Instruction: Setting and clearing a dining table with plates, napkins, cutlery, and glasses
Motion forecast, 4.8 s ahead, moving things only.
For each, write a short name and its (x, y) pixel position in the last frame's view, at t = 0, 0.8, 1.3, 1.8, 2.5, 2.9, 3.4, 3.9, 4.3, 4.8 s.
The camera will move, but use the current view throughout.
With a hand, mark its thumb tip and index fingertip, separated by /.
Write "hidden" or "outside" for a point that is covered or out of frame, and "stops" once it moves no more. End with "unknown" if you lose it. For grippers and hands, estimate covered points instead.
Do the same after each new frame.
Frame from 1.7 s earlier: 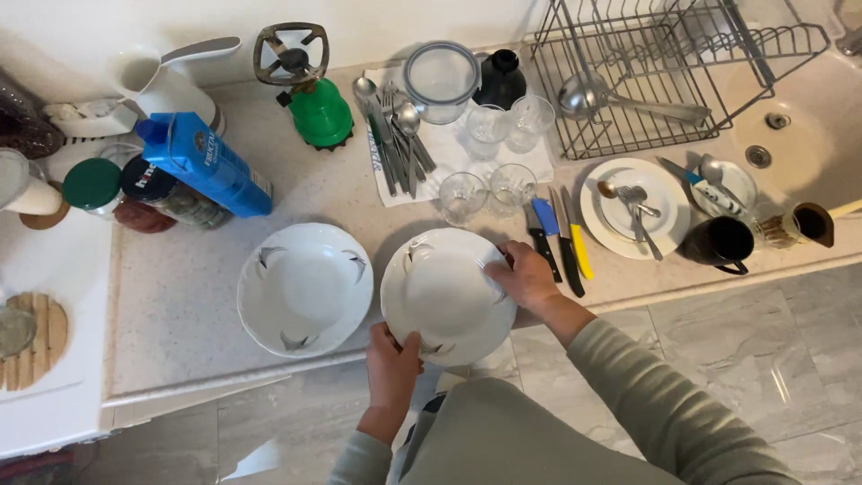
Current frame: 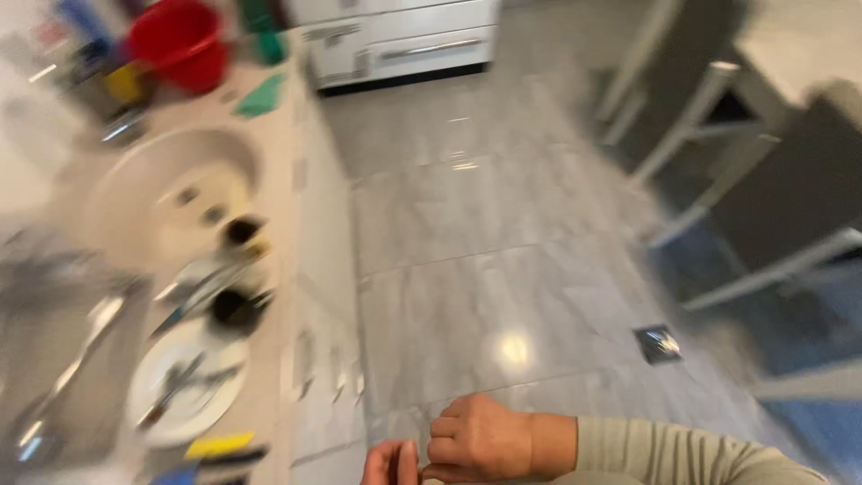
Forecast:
left hand: (409, 447)/(410, 453) outside outside outside outside outside outside outside outside outside
right hand: (422, 468)/(450, 456) outside outside outside outside outside outside outside outside outside

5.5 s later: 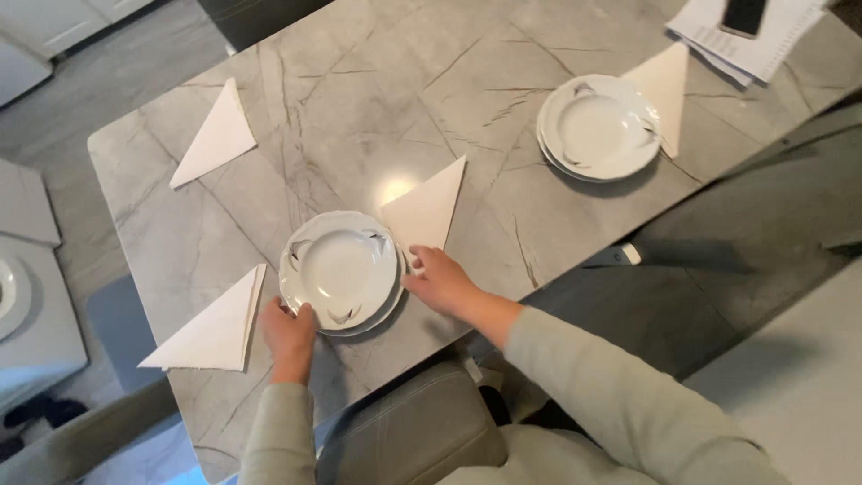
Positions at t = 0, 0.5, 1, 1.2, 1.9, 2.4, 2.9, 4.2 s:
white patterned soup plate: (338, 271) (360, 251) (602, 125) (606, 125) (600, 128) (595, 131) (600, 120) outside
left hand: (308, 307)/(277, 300) (324, 309)/(300, 294) (557, 175)/(543, 168) (568, 173)/(551, 169) (559, 165)/(542, 168) (558, 167)/(535, 169) (534, 167)/(524, 175) outside
right hand: (403, 280)/(413, 250) (409, 234)/(427, 222) (637, 109)/(656, 98) (637, 114)/(656, 105) (626, 120)/(644, 113) (623, 120)/(639, 111) (629, 102)/(640, 84) outside

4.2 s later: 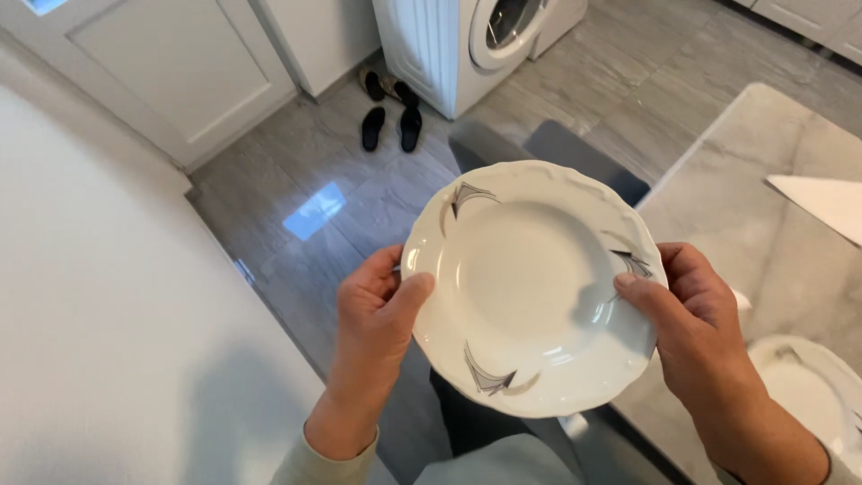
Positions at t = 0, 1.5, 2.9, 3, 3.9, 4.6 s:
white patterned soup plate: (533, 288) outside outside outside outside outside
left hand: (428, 278)/(435, 253) outside outside outside outside outside
right hand: (624, 279)/(624, 267) outside outside outside outside outside

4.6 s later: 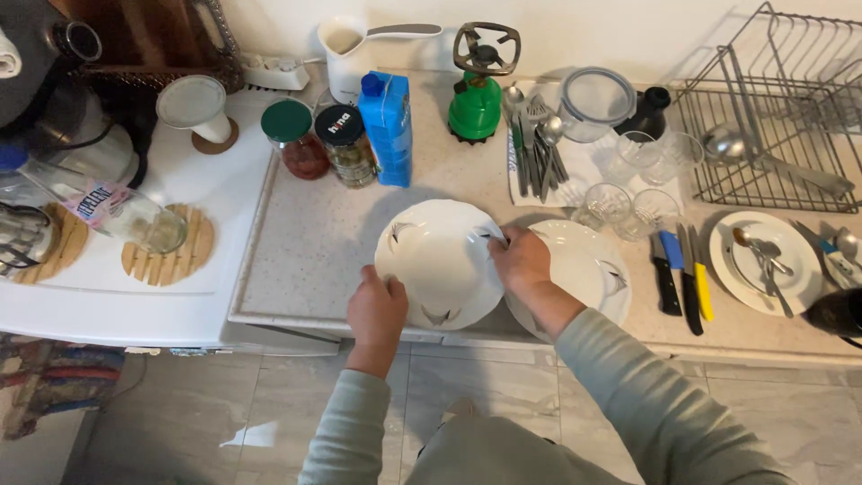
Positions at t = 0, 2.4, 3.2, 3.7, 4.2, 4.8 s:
right hand: (492, 241)/(498, 236) outside outside unknown

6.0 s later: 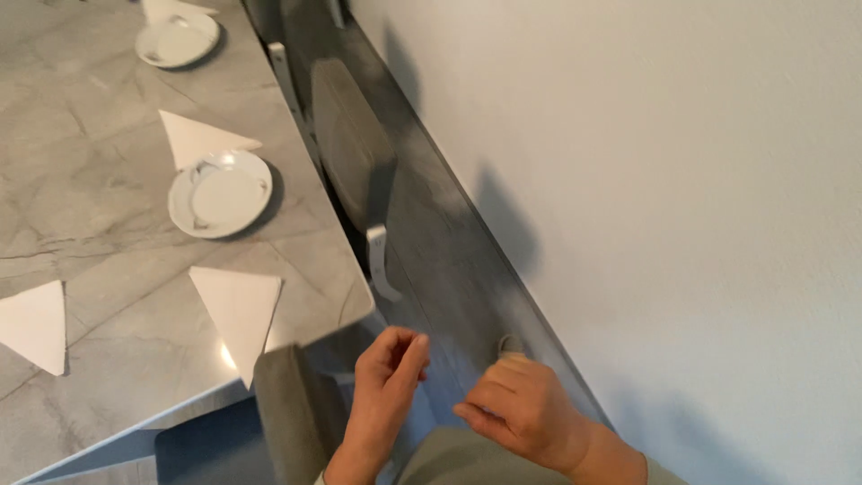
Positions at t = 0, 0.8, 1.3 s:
left hand: (423, 337)/(423, 356) (264, 211)/(272, 227) (266, 239)/(257, 247)
right hand: (457, 405)/(475, 406) (407, 49)/(426, 56) (299, 37)/(315, 36)

